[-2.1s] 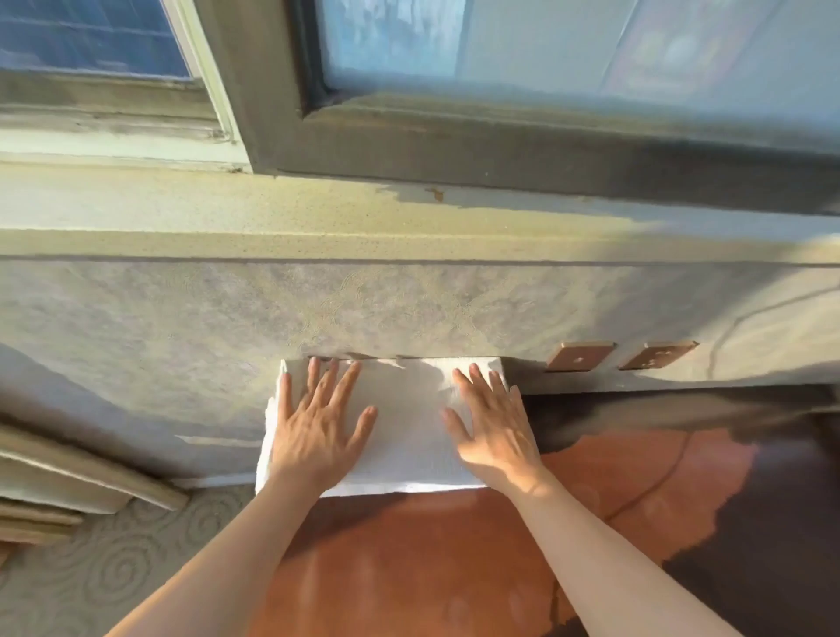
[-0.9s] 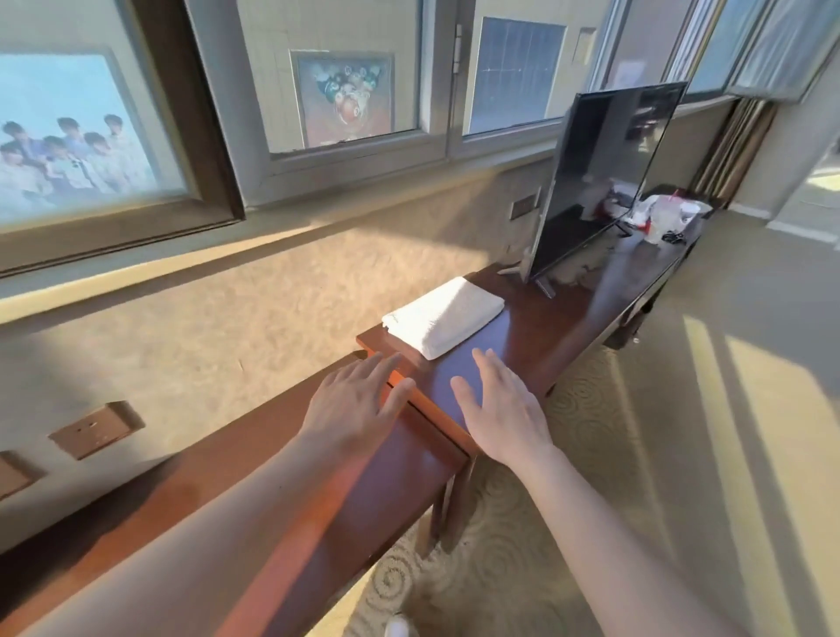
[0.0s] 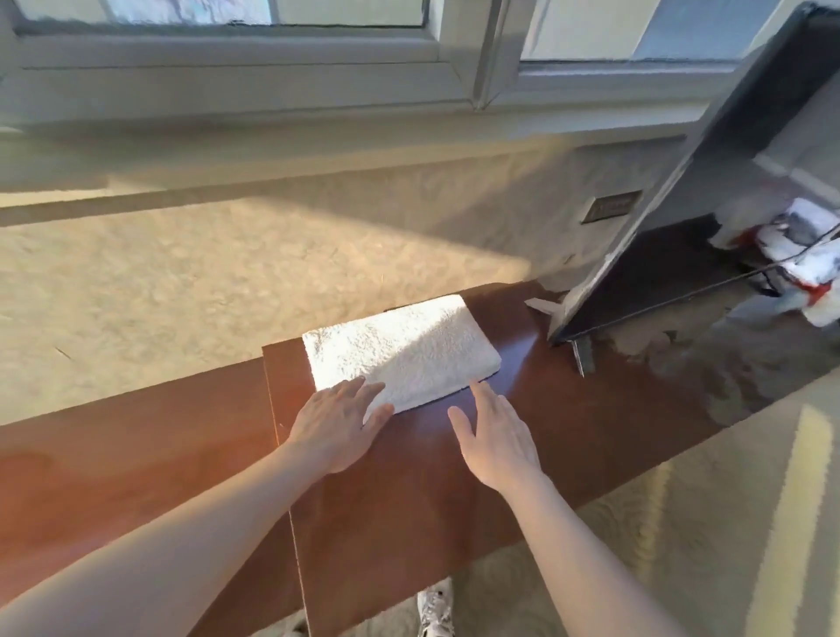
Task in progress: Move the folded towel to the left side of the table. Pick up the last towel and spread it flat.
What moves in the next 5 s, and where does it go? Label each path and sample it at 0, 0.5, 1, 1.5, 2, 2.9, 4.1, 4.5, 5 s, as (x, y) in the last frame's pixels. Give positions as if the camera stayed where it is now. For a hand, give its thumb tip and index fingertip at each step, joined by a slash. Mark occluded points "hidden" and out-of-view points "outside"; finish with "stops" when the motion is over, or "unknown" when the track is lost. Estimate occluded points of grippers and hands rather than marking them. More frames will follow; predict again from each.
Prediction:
white folded terry towel: (402, 352) (402, 352) (403, 353) (358, 329) outside outside outside outside outside
left hand: (390, 399)/(383, 377) (416, 388)/(396, 351) (362, 396)/(380, 362) (286, 350)/(298, 330) outside outside outside outside outside
right hand: (453, 405)/(474, 375) (429, 377)/(428, 337) (455, 386)/(428, 347) (434, 295)/(406, 286) (43, 461)/outside outside outside outside outside

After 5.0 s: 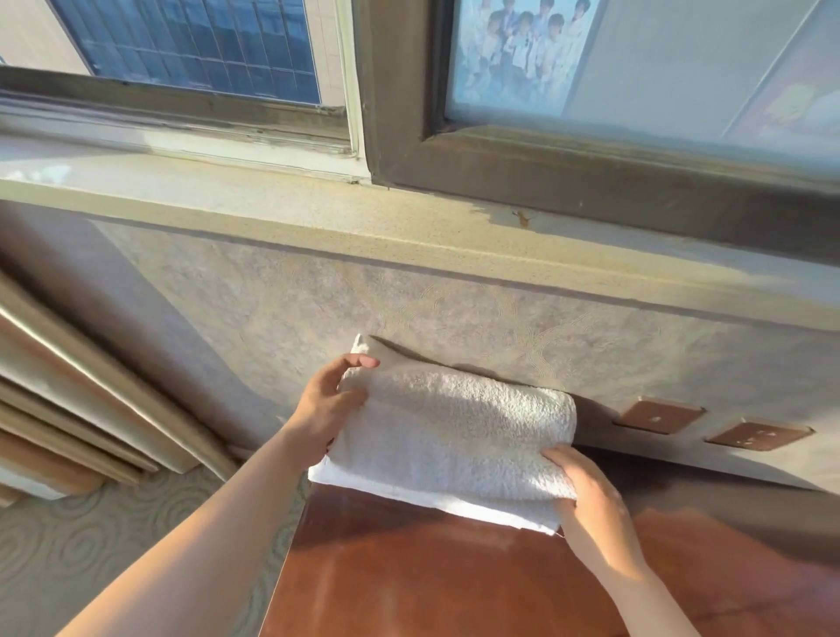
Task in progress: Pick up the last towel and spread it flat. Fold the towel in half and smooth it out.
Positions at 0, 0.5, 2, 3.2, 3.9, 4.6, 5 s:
left hand: (359, 399)/(375, 368) (468, 419)/(471, 384) (767, 564)/(702, 475) outside outside outside outside
right hand: (573, 511)/(543, 454) (480, 420)/(478, 384) (809, 565)/(795, 493) outside outside outside outside

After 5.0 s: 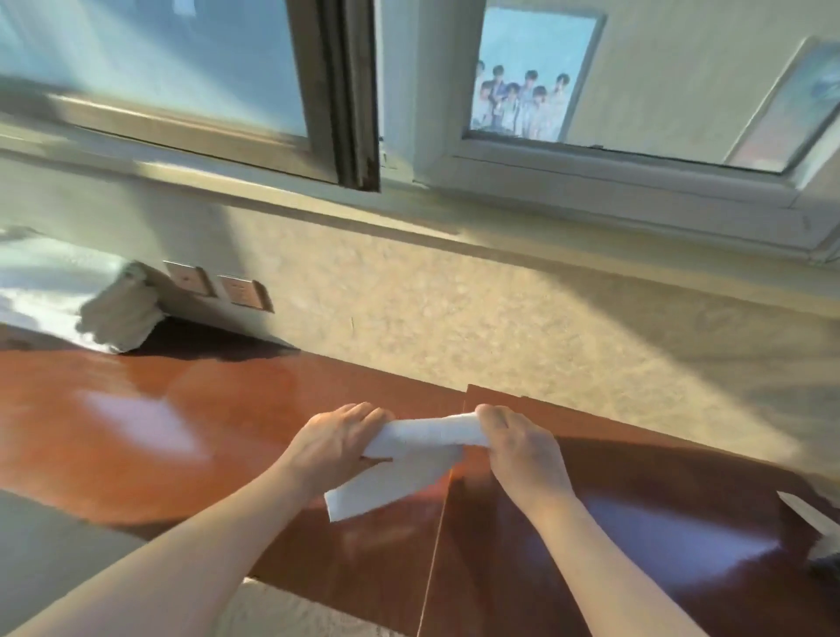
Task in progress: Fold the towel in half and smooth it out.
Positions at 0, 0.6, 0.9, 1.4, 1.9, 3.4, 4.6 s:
white folded towel with stitched edge: (413, 449) (15, 392) outside outside (41, 268) (36, 272) (43, 275)
left hand: (389, 464)/(383, 429) outside outside outside outside/(0, 250) outside (11, 249)/(34, 236)
right hand: (501, 457)/(487, 424) (126, 400)/(95, 362) (46, 306)/(31, 289) (50, 217)/(37, 198) (77, 294)/(71, 259) (101, 251)/(111, 261) (53, 267)/(87, 256)

